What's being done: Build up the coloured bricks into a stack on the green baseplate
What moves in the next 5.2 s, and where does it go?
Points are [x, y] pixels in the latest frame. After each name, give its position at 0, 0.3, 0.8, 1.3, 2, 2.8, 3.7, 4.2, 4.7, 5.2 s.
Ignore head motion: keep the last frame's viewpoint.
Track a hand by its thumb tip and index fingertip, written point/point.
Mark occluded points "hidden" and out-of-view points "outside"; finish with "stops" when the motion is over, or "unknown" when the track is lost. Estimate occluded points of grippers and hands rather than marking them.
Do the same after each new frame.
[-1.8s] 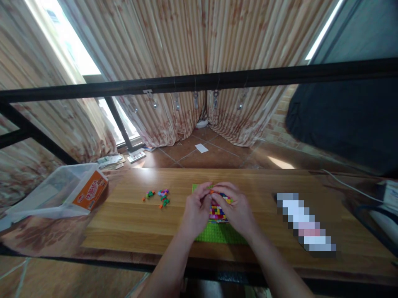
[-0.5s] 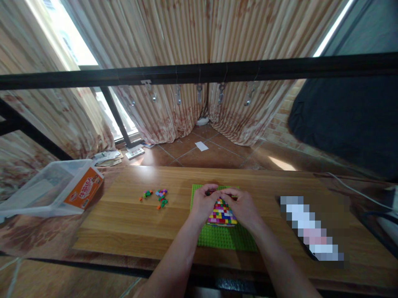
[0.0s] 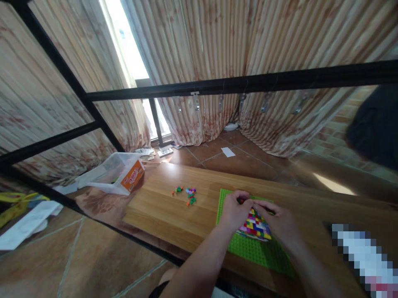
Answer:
small purple brick: [193, 190] [193, 190] [193, 190] [201, 199] [214, 208] [231, 199] [261, 203] [262, 202] [259, 202] hidden
left hand: [252, 202]/[253, 198] [207, 190]/[212, 183] [177, 187]/[182, 180] [206, 200]/[206, 197] [216, 209]/[219, 210] [235, 204]/[237, 199] [263, 208]/[261, 206] [265, 205]/[263, 204] [263, 204]/[261, 205] [236, 193]/[236, 195]
right hand: [255, 205]/[250, 203] [260, 205]/[256, 203] [259, 203]/[255, 203] [255, 201]/[252, 201] [258, 201]/[254, 201] [253, 201]/[248, 198] [265, 206]/[261, 205] [266, 207]/[261, 208] [270, 207]/[262, 206] [264, 205]/[259, 206]

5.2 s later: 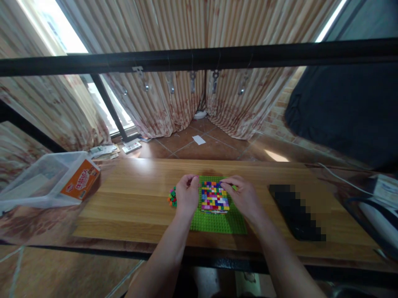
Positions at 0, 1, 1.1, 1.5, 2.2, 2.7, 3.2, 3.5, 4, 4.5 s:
small purple brick: hidden hidden hidden hidden [216, 184] [206, 178] [199, 179] [200, 181] [200, 180] [204, 179]
left hand: [198, 178]/[199, 180] [199, 180]/[202, 182] [199, 180]/[202, 182] [202, 178]/[203, 178] [219, 188]/[216, 180] [208, 182]/[207, 177] [199, 182]/[198, 178] [200, 183]/[200, 178] [200, 183]/[200, 178] [205, 183]/[203, 178]

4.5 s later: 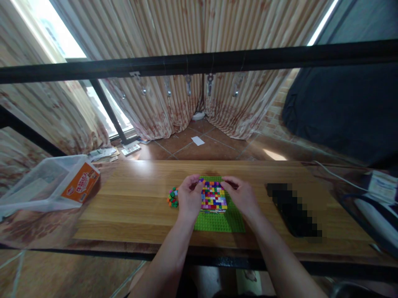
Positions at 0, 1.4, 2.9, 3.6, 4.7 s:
small purple brick: [202, 180] [214, 183] [197, 179] [198, 179] [218, 186]
left hand: [203, 183]/[201, 178] [217, 187]/[215, 186] [200, 182]/[200, 181] [200, 182]/[200, 182] [219, 190]/[219, 184]
right hand: [222, 182]/[220, 180] [216, 185]/[214, 188] [220, 184]/[219, 185] [218, 184]/[219, 183] [218, 186]/[216, 188]

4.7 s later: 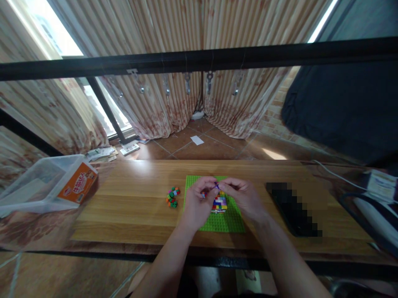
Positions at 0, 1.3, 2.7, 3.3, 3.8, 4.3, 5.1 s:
small purple brick: [217, 186] [198, 179] [198, 183] [197, 183] [200, 185] stops
left hand: [218, 190]/[218, 184] [201, 181]/[200, 179] [199, 184]/[198, 183] [199, 185]/[199, 183] [200, 187]/[201, 184] [200, 188]/[202, 183] [200, 185]/[201, 183]
right hand: [218, 186]/[216, 188] [221, 183]/[221, 184] [218, 182]/[219, 183] [221, 181]/[220, 183] [220, 180]/[219, 184] [207, 182]/[208, 180] [203, 183]/[205, 185]

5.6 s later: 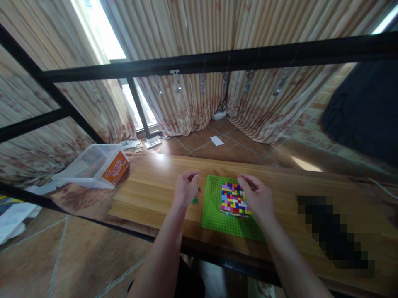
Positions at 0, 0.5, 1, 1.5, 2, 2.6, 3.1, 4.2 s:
small light blue brick: hidden [196, 188] [199, 189] [224, 184] [232, 185] hidden hidden hidden
small green brick: hidden hidden hidden hidden [234, 184] [236, 186] [228, 185] [222, 185]
left hand: [197, 177]/[201, 175] [194, 192]/[198, 189] [197, 190]/[200, 191] [225, 188]/[225, 185] [236, 189]/[234, 187] [217, 182]/[217, 183] [220, 184]/[220, 185] [220, 186]/[221, 186]
right hand: [239, 179]/[239, 177] [246, 180]/[244, 180] [247, 180]/[244, 181] [227, 187]/[226, 186] [236, 187]/[231, 186] [238, 187]/[237, 186] [230, 186]/[229, 185] [227, 187]/[229, 178]

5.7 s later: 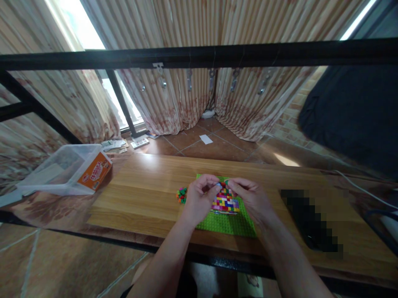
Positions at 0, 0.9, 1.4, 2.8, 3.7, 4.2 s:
small light blue brick: [223, 185] hidden hidden [227, 184] [215, 188] hidden
left hand: [221, 187]/[220, 184] [208, 191]/[214, 186] [208, 192]/[214, 185] [207, 184]/[210, 182] [211, 193]/[215, 184] [199, 187]/[203, 182]
right hand: [227, 183]/[224, 184] [221, 185]/[222, 184] [219, 186]/[220, 180] [230, 184]/[228, 185] [221, 186]/[222, 180] [220, 186]/[222, 182]

